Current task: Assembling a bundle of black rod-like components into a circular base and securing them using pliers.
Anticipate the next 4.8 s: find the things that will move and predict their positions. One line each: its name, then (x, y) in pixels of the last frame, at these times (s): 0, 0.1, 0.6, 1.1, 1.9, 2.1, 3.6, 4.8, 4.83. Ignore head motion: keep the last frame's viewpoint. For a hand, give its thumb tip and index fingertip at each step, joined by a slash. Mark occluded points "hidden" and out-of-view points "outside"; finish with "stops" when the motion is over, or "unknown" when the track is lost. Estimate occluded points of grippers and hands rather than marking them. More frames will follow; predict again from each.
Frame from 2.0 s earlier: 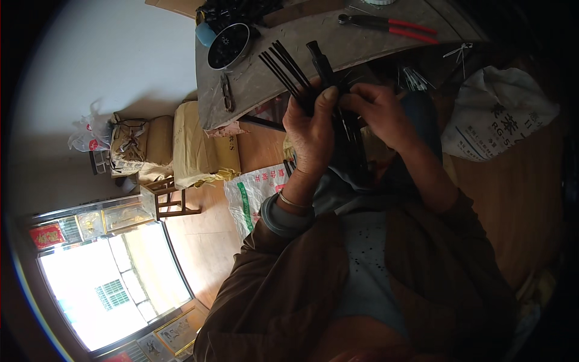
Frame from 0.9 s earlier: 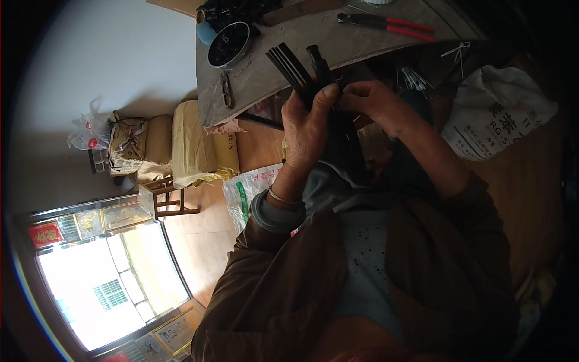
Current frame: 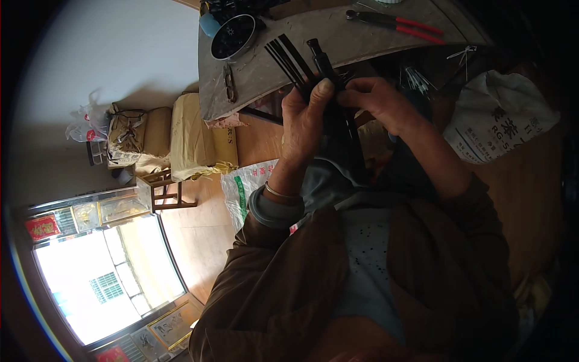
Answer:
red-handled pliers: (394, 24) (394, 24) (394, 24) (394, 24) (394, 24) (394, 24) (394, 24) (393, 95) (393, 94)
left hand: (326, 83)/(331, 78) (329, 84)/(335, 79) (325, 80)/(334, 73) (321, 84)/(337, 74) (328, 73)/(358, 79) (325, 73)/(353, 79) (321, 77)/(338, 66) (313, 70)/(336, 82) (314, 69)/(337, 81)
right hand: (335, 97)/(343, 104) (336, 97)/(344, 104) (335, 101)/(345, 107) (334, 102)/(344, 107) (344, 103)/(333, 82) (337, 101)/(329, 81) (359, 79)/(355, 81) (399, 99)/(405, 83) (399, 100)/(404, 85)

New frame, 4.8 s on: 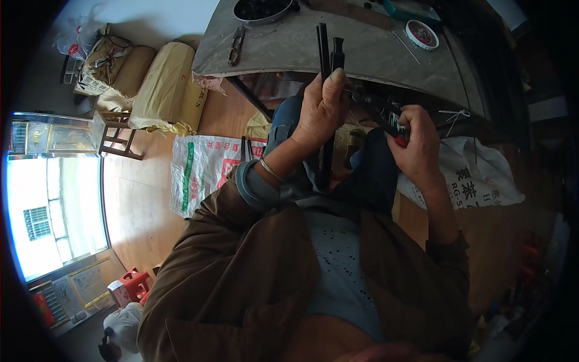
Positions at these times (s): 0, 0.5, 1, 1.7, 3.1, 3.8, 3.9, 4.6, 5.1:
bundle of black rods with circular hub: (329, 107) (335, 108) (336, 115) (332, 111) (348, 115) (335, 110) (336, 110) (341, 109) (346, 111)
red-handled pliers: (391, 123) (385, 149) (391, 162) (390, 154) (405, 156) (413, 121) (414, 123) (411, 132) (391, 161)
left hand: (338, 70)/(349, 89) (347, 77)/(354, 96) (340, 81)/(354, 105) (342, 80)/(352, 104) (356, 76)/(373, 110) (339, 69)/(355, 101) (342, 70)/(355, 102) (367, 82)/(368, 97) (368, 87)/(364, 103)
right hand: (392, 130)/(405, 120) (386, 161)/(388, 152) (388, 187)/(387, 184) (401, 157)/(393, 163) (397, 156)/(406, 180) (423, 135)/(430, 116) (424, 136)/(430, 116) (424, 144)/(419, 121) (386, 169)/(383, 164)

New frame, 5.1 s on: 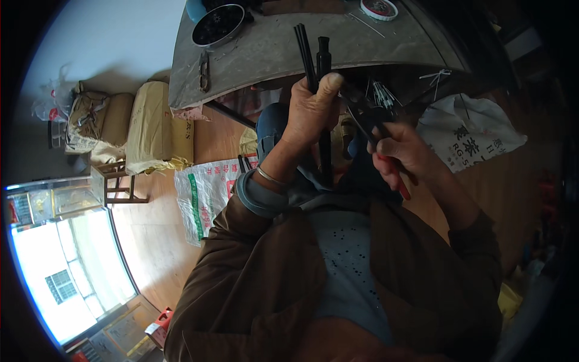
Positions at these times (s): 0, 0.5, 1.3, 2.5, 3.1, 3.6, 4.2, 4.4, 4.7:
bundle of black rods with circular hub: (323, 105) (322, 107) (319, 110) (325, 111) (317, 109) (316, 105) (308, 97) (306, 95) (305, 92)
red-handled pliers: (379, 142) (375, 145) (387, 127) (387, 148) (379, 141) (371, 133) (380, 21) (379, 2) (375, 2)
left hand: (337, 75)/(339, 93) (309, 66)/(333, 85) (319, 74)/(338, 91) (321, 84)/(341, 94) (317, 74)/(339, 90) (312, 66)/(340, 92) (298, 51)/(320, 70) stops
right hand: (379, 151)/(374, 147) (383, 157)/(373, 153) (398, 148)/(392, 131) (400, 152)/(391, 167) (379, 153)/(369, 161) (367, 139)/(363, 158) (392, 26)/(395, 18) (382, 7)/(388, 4) (375, 6)/(380, 1)

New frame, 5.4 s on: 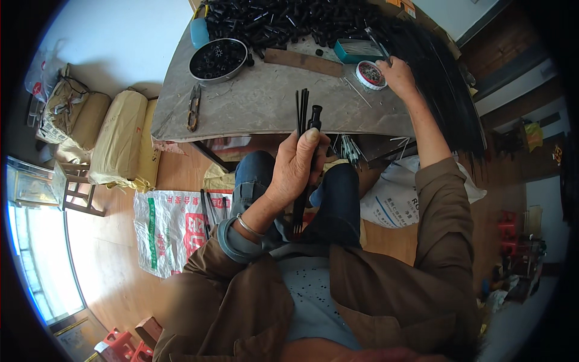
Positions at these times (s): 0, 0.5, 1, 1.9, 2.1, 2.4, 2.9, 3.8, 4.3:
bundle of black rods with circular hub: (306, 163) (297, 166) (302, 175) (286, 169) (286, 169) (285, 170) (285, 172) (295, 173) (293, 173)
red-handled pliers: (387, 56) (347, 139) (335, 132) (320, 153) (320, 151) (319, 153) (323, 150) (348, 220) (353, 214)
left hand: (312, 128)/(325, 147) (297, 133)/(318, 139) (309, 147)/(318, 157) (282, 134)/(306, 134) (282, 134)/(307, 133) (282, 134)/(307, 134) (283, 131)/(312, 146) (295, 133)/(324, 167) (290, 130)/(319, 162)
right hand: (379, 62)/(387, 67) (339, 122)/(330, 136) (318, 123)/(320, 130) (309, 144)/(300, 155) (308, 143)/(301, 155) (306, 146)/(301, 152) (311, 148)/(309, 146) (340, 212)/(326, 215) (340, 210)/(340, 211)

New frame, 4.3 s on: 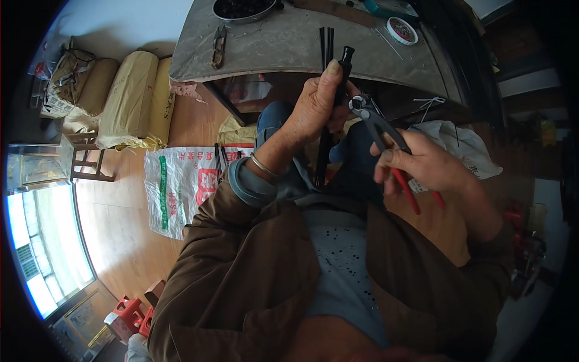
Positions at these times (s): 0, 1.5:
bundle of black rods with circular hub: (331, 108) (354, 87)
red-handled pliers: (396, 152) (388, 55)
left hand: (333, 61)/(357, 100) (250, 25)/(289, 37)
right hand: (381, 149)/(378, 153) (424, 136)/(408, 118)

